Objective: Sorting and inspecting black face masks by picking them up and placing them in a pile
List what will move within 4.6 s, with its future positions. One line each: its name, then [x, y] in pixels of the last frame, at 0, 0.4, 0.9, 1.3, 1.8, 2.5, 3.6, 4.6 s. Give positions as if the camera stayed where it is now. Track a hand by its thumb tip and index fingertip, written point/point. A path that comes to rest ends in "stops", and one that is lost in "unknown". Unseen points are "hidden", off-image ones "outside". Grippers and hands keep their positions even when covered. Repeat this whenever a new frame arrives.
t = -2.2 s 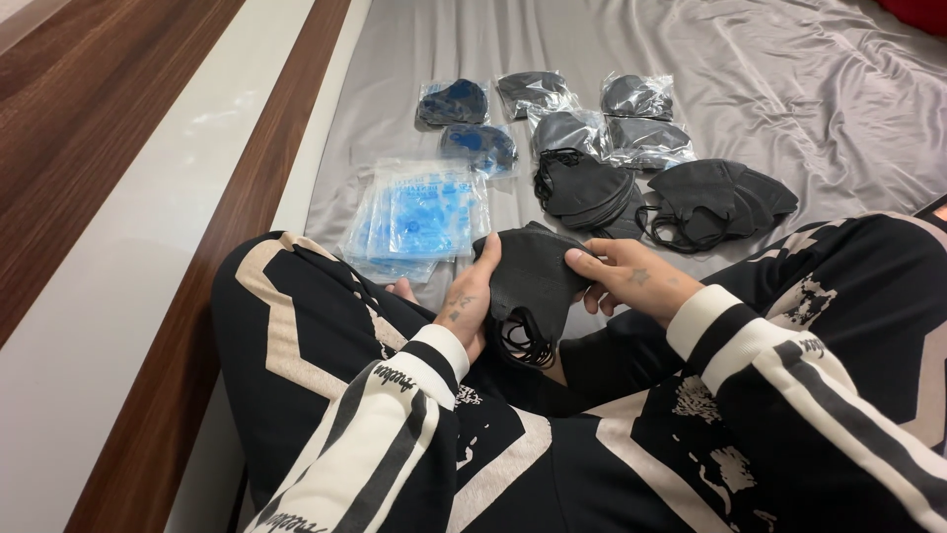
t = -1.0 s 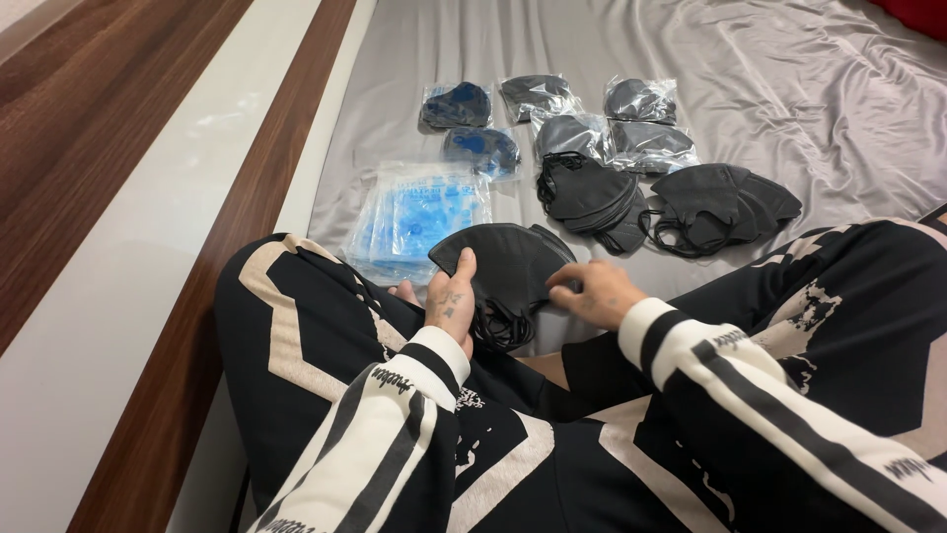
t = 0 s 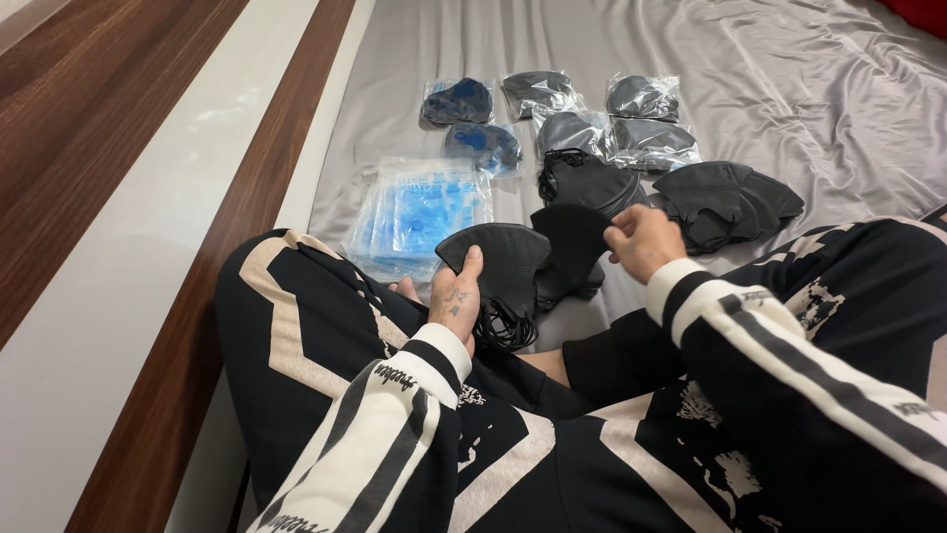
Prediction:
stack of black face masks: [499, 274] [501, 270] [514, 286] [529, 281] [534, 279] [534, 285] [508, 276] [506, 268]
black face mask: [571, 247] [615, 236] [525, 268] [537, 272] hidden hidden hidden hidden
black face mask: hidden [568, 264] hidden hidden hidden hidden [563, 256] [598, 274]
left hand: [482, 244]/[455, 271] [482, 243]/[457, 270] [504, 247]/[486, 260] [482, 234]/[495, 256] [531, 231]/[509, 264] [475, 210]/[519, 223] [493, 243]/[468, 268] [489, 242]/[464, 267]
right hand: [609, 233]/[612, 227] [658, 210]/[658, 205] [573, 251]/[573, 246] [582, 259]/[584, 252] [575, 240]/[573, 253] [570, 249]/[563, 269] [572, 261]/[573, 256] [624, 239]/[614, 235]

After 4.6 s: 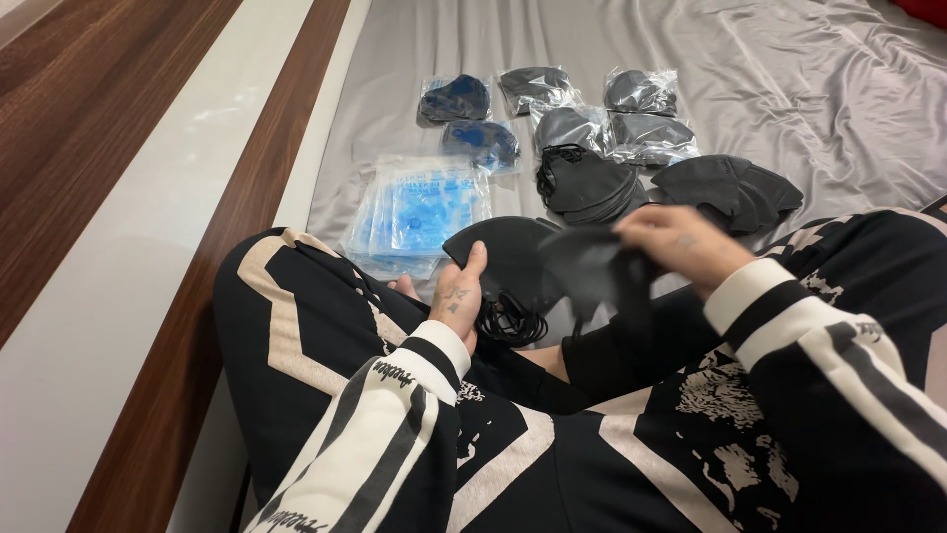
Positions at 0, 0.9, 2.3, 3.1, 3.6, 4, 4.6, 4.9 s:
stack of black face masks: [503, 266] [527, 284] [532, 282] [508, 272] [509, 270] [503, 267] [507, 277] [521, 284]
black face mask: [595, 271] [541, 276] hidden hidden hidden hidden hidden hidden
black face mask: hidden hidden hidden [561, 247] [565, 250] [581, 205] [518, 274] [529, 270]
left hand: [485, 241]/[461, 266] [487, 217]/[499, 246] [527, 250]/[524, 269] [494, 248]/[475, 272] [493, 247]/[477, 266] [487, 246]/[469, 266] [511, 241]/[496, 264] [499, 270]/[495, 274]
right hand: [621, 235]/[611, 232] [580, 251]/[585, 241] [565, 247]/[558, 252] [553, 288]/[554, 278] [573, 260]/[573, 254] [621, 196]/[615, 178] [554, 254]/[546, 247] [572, 247]/[580, 244]

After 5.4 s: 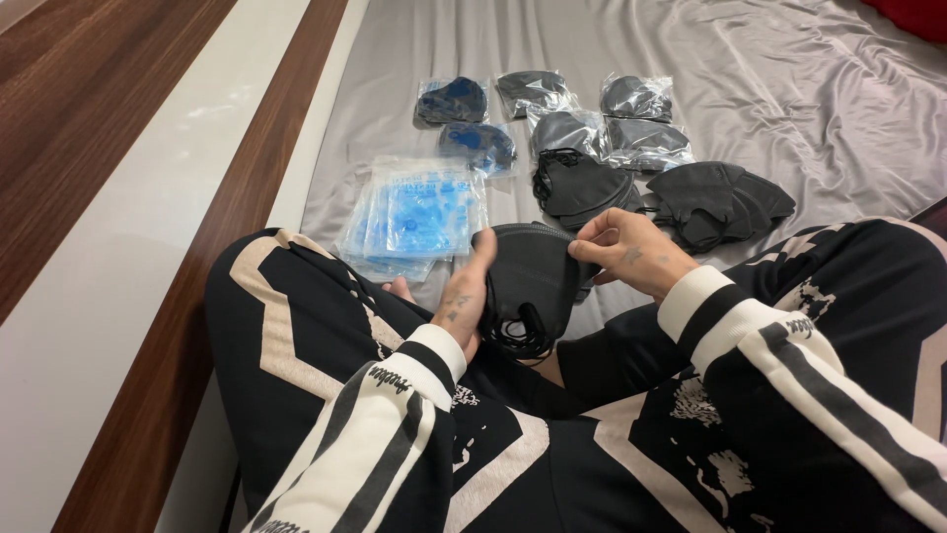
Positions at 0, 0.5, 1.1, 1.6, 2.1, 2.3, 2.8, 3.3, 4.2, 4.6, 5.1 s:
stack of black face masks: [527, 284] [529, 281] [533, 281] [512, 275] [500, 270] [500, 270] [501, 272] [496, 267] [524, 283] [528, 282] [532, 282]
black face mask: [561, 264] [561, 264] [561, 264] [561, 264] [561, 264] [555, 251] [570, 249] [604, 241] [533, 275] hidden hidden
left hand: [475, 226]/[467, 253] [500, 226]/[508, 250] [466, 217]/[505, 218] [499, 254]/[479, 264] [491, 245]/[458, 266] [495, 244]/[463, 267] [497, 248]/[464, 272] [497, 242]/[458, 260] [473, 226]/[477, 249] [509, 237]/[510, 258] [474, 213]/[507, 211]
right hand: [569, 250]/[579, 243] [564, 249]/[561, 267] [561, 243]/[556, 266] [574, 240]/[569, 257] [555, 286]/[555, 278] [560, 280]/[559, 273] [600, 237]/[607, 228] [631, 199]/[632, 197] [570, 254]/[581, 248] [561, 252]/[555, 259] [564, 246]/[551, 270]

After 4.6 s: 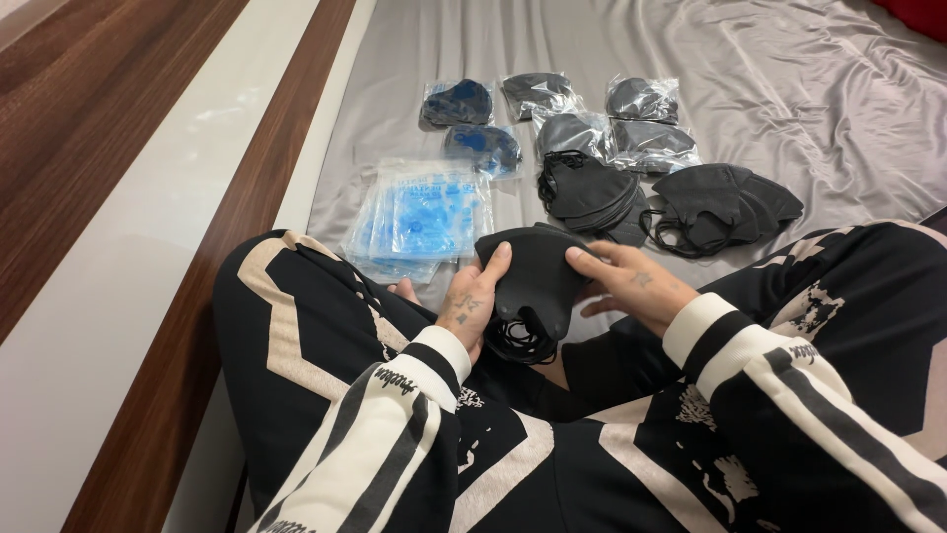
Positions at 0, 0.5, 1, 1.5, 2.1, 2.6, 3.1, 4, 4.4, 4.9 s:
stack of black face masks: [533, 283] [537, 283] [562, 265] [579, 257] [581, 263] [582, 259] [643, 185] [594, 245] [565, 280] [571, 252]
clear plastic bag with blue print: [429, 212] [429, 212] [429, 212] [429, 212] [455, 208] [457, 216] [519, 247] [526, 264] [538, 282] [567, 255]
left hand: [514, 238]/[515, 259] [479, 214]/[512, 212] [529, 236]/[523, 234] [444, 211]/[425, 206] [415, 216]/[413, 205] [470, 200]/[448, 185] [524, 225]/[512, 223] [575, 239]/[564, 229] [593, 236]/[570, 209] [555, 237]/[538, 229]
right hand: [567, 253]/[561, 260] [569, 247]/[556, 271] [589, 220]/[597, 229] [577, 246]/[580, 233] [582, 257]/[583, 246] [582, 250]/[584, 239] [637, 185]/[645, 166] [598, 245]/[589, 227] [588, 274]/[580, 271] [583, 259]/[585, 253]

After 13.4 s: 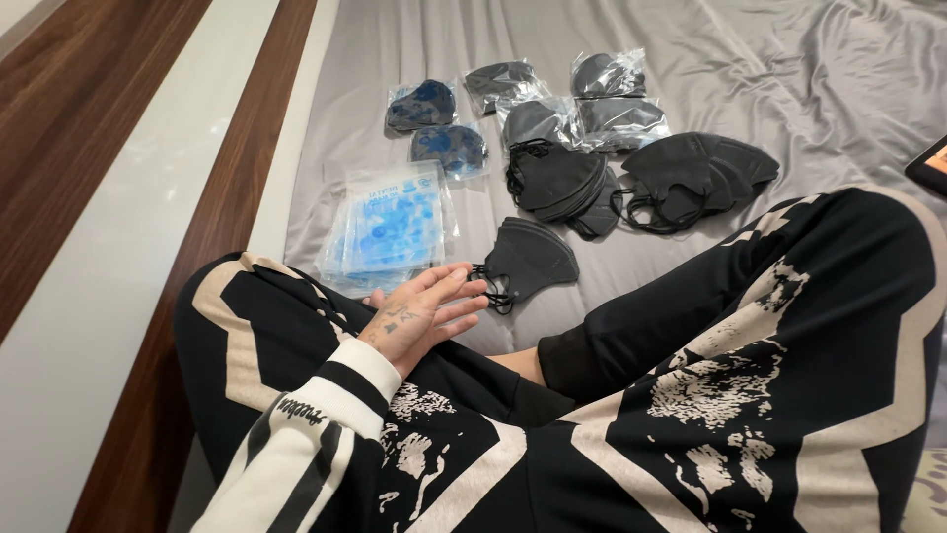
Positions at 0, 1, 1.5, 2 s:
left hand: [467, 268]/[474, 269] [439, 265]/[454, 260] [452, 269]/[469, 266] [467, 273]/[476, 271]

